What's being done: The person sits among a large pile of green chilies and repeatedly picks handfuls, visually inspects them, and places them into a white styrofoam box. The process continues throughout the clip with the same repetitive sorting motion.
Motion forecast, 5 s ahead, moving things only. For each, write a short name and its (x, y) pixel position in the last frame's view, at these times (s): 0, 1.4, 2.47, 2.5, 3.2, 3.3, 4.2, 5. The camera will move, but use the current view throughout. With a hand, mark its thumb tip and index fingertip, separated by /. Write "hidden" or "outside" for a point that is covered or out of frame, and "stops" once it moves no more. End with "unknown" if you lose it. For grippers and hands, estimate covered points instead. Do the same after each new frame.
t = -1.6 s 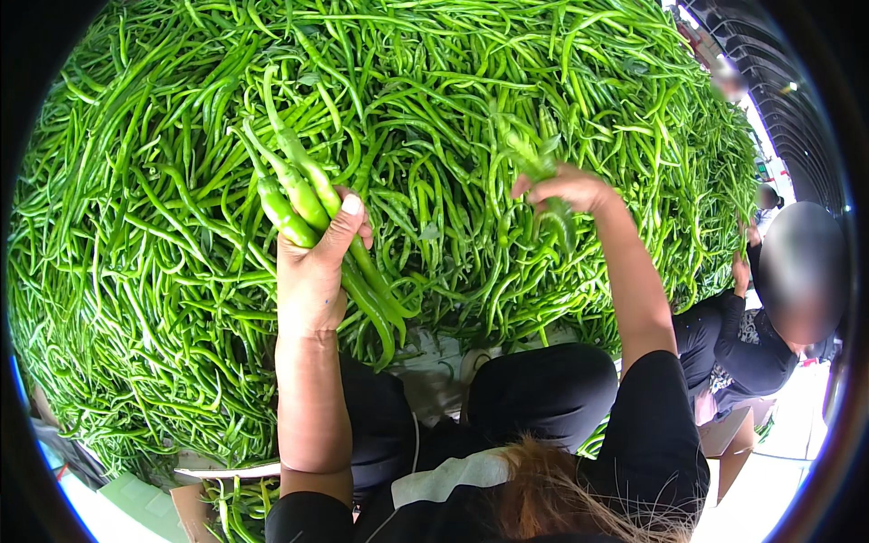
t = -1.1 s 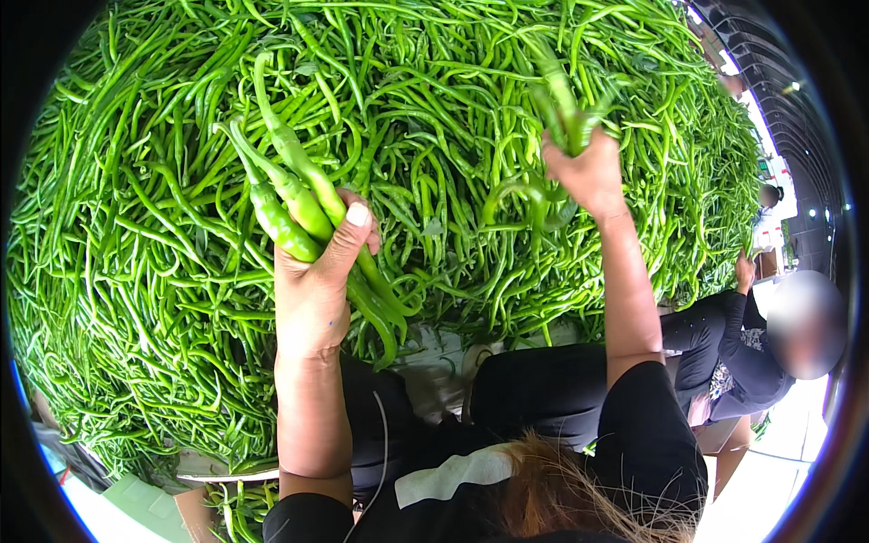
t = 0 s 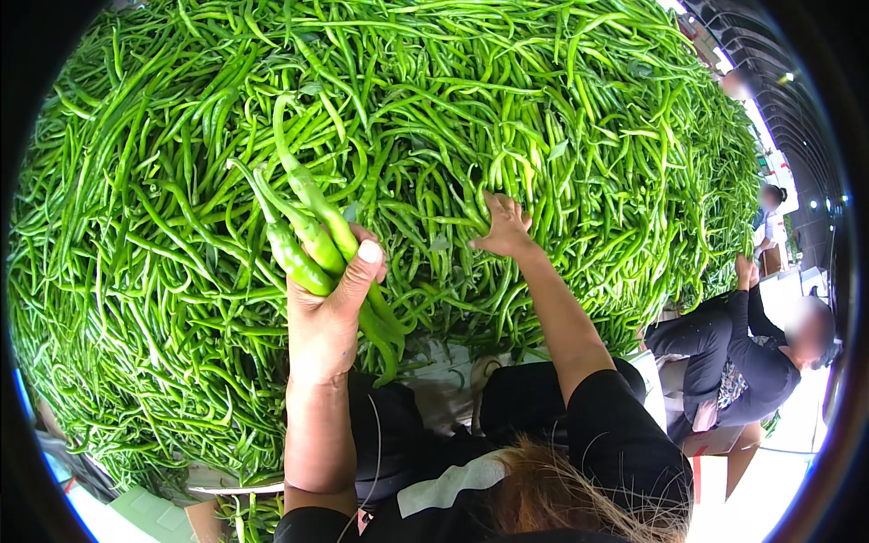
bunch of long green chilies: (333, 258) (303, 199) (275, 300) (278, 300) (353, 292) (323, 298) (406, 266) (474, 252)
handful of green chilies: (508, 183) outside hidden hidden hidden hidden hidden hidden
green chili: hidden hidden (555, 175) (569, 171) outside hidden hidden hidden
long dark green chili: hidden hidden hidden hidden hidden hidden (570, 255) (528, 292)
left hand: (377, 246)/(368, 238) (356, 215)/(348, 212) (268, 246)/(271, 241) (268, 245)/(270, 240) (343, 232)/(341, 231) (312, 247)/(311, 243) (433, 241)/(426, 233) (487, 280)/(467, 251)
right hand: (472, 249)/(486, 188) outside (543, 195)/(548, 196) (558, 185)/(559, 192) outside outside (573, 252)/(566, 252) (552, 313)/(538, 285)

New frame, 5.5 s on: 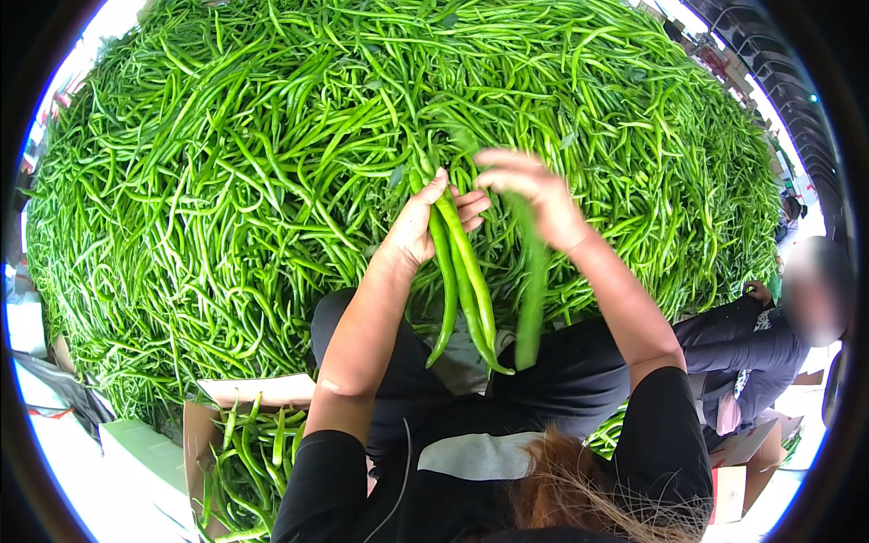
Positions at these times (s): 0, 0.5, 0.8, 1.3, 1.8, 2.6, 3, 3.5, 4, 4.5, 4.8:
bunch of long green chilies: (455, 258) (420, 211) (397, 228) (400, 233) (416, 228) (421, 216) (585, 263) (611, 415) (607, 408) stops
long dark green chili: (530, 258) (448, 197) (417, 209) hidden hidden hidden hidden hidden hidden hidden hidden
left hand: (442, 168)/(458, 189) (417, 170)/(422, 174) (399, 175)/(396, 176) (427, 190)/(414, 185) (450, 201)/(436, 187) (436, 162)/(452, 160) (662, 254)/(645, 214) (610, 352)/(610, 334) (601, 342)/(601, 329) (593, 342)/(596, 334) (588, 345)/(591, 336)
right hand: (504, 191)/(481, 182) (440, 216)/(450, 185) (461, 193)/(461, 178) (555, 209)/(565, 216) (539, 213)/(554, 216) (428, 277)/(471, 195) (582, 317)/(613, 266) (625, 406)/(624, 416) (621, 390)/(646, 406) (627, 392)/(642, 390) (632, 395)/(648, 395)

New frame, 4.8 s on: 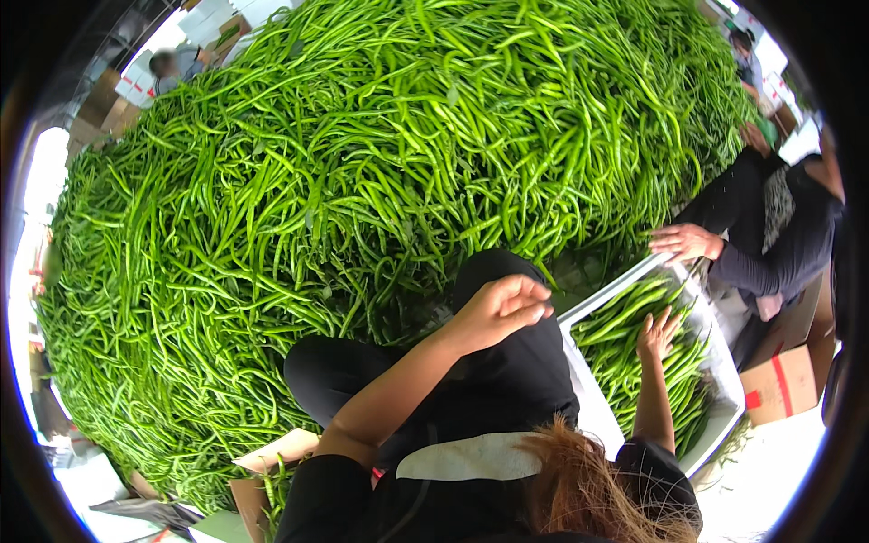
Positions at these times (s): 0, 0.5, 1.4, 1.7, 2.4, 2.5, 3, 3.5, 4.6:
bunch of long green chilies: hidden hidden (462, 70) (344, 170) (317, 191) (331, 189) (332, 199) (282, 244) (343, 224)
curved light green chili: hidden hidden hidden hidden (473, 61) (460, 28) outside (198, 123) (264, 492)
slender green chili: hidden hidden hidden hidden (463, 120) (445, 109) (379, 86) (199, 306) hidden
left hand: (536, 310)/(540, 298) (431, 217)/(435, 212) (399, 183)/(403, 180) (330, 173)/(355, 168) (328, 170)/(348, 191) (342, 165)/(364, 170) (324, 174)/(325, 169) (239, 237)/(255, 227) (305, 208)/(320, 206)
right hand: (649, 316)/(668, 308) (463, 133)/(458, 127) (469, 94)/(469, 90) (401, 158)/(400, 148) (458, 83)/(462, 92) (436, 58)/(436, 71) (370, 18)/(359, 32) (158, 204)/(156, 227) (359, 239)/(352, 218)

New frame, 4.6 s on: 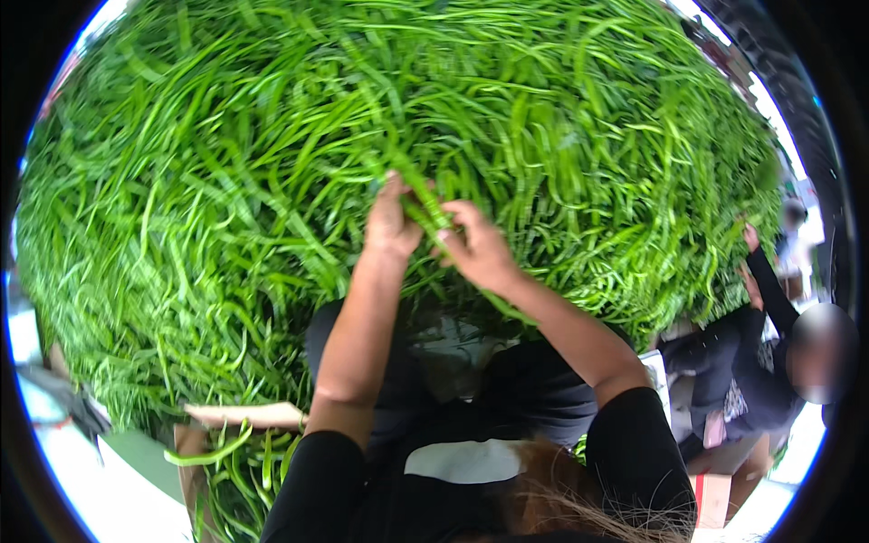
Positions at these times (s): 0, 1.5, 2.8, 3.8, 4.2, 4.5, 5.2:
bunch of long green chilies: (428, 210) (399, 217) (410, 218) (509, 204) (484, 226) (464, 240) (390, 257)
left hand: (392, 171)/(408, 178) (406, 193)/(413, 205) (424, 196)/(432, 208) (534, 194)/(506, 163) (489, 201)/(480, 180) (450, 192)/(450, 182) (357, 211)/(364, 202)
right hand: (442, 235)/(443, 210) (572, 176)/(593, 166) (581, 197)/(589, 179) (507, 157)/(502, 138) (473, 188)/(473, 165) (475, 205)/(483, 189) (448, 233)/(447, 221)

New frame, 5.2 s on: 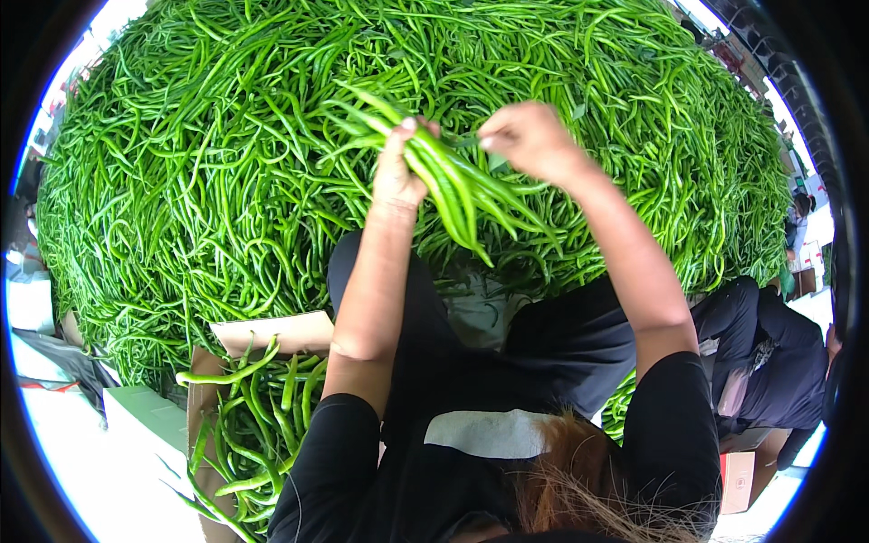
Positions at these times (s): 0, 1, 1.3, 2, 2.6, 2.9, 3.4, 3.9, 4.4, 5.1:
bunch of long green chilies: (437, 166) (318, 156) (331, 147) (437, 172) (462, 172) (498, 186) (732, 374) (640, 384) (636, 392) (632, 389)
long thin green chili: hidden (484, 192) (483, 192) (581, 116) hidden hidden hidden hidden hidden hidden
left hand: (414, 123)/(418, 122) (322, 109)/(301, 109) (344, 104)/(327, 103) (433, 135)/(439, 124) (451, 153)/(460, 132) (492, 122)/(514, 118) (674, 268)/(665, 248) (630, 306)/(636, 280) (626, 315)/(635, 286) (628, 318)/(635, 297)
right hand: (486, 141)/(484, 133) (457, 209)/(457, 213) (489, 194)/(480, 193) (559, 104)/(549, 96) (461, 226)/(487, 132) (484, 235)/(539, 146) (710, 373)/(720, 357) (633, 376)/(649, 401) (647, 393)/(664, 405) (648, 375)/(674, 372)

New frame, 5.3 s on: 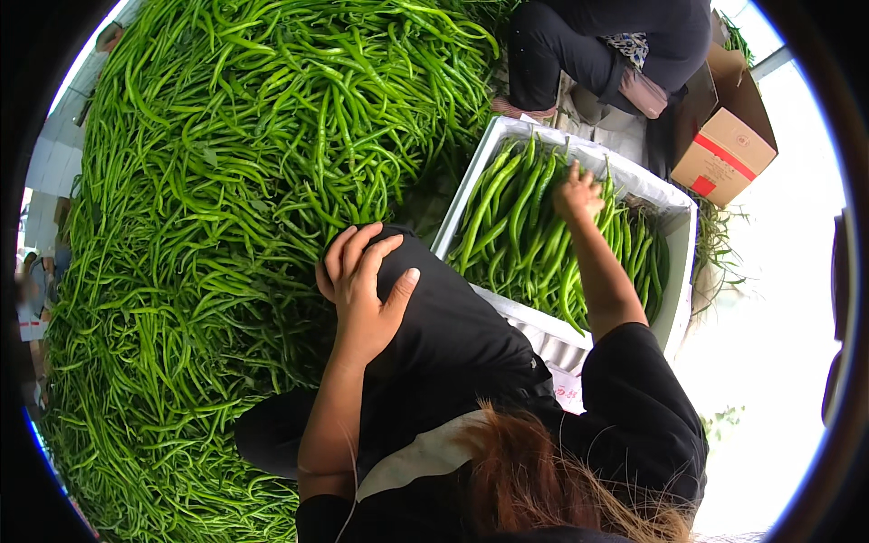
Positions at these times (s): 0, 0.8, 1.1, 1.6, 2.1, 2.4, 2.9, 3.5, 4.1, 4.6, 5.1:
long curved green chili: hidden hidden hidden hidden hidden (592, 244) (585, 246) (586, 239) (621, 216) (293, 284) hidden
left hand: (418, 275)/(400, 245) (414, 274)/(402, 258) (423, 271)/(411, 257) (419, 277)/(407, 263) (412, 283)/(401, 268) (407, 288)/(397, 274) (405, 296)/(395, 280) unknown
right hand: (565, 186)/(577, 162) (545, 159)/(564, 148) (568, 182)/(594, 181) (593, 199)/(598, 195) (588, 206)/(596, 202) (591, 286)/(589, 283) (595, 293)/(597, 275) (572, 270)/(565, 276) (590, 272)/(585, 270) (522, 268)/(525, 232) (548, 184)/(564, 170)

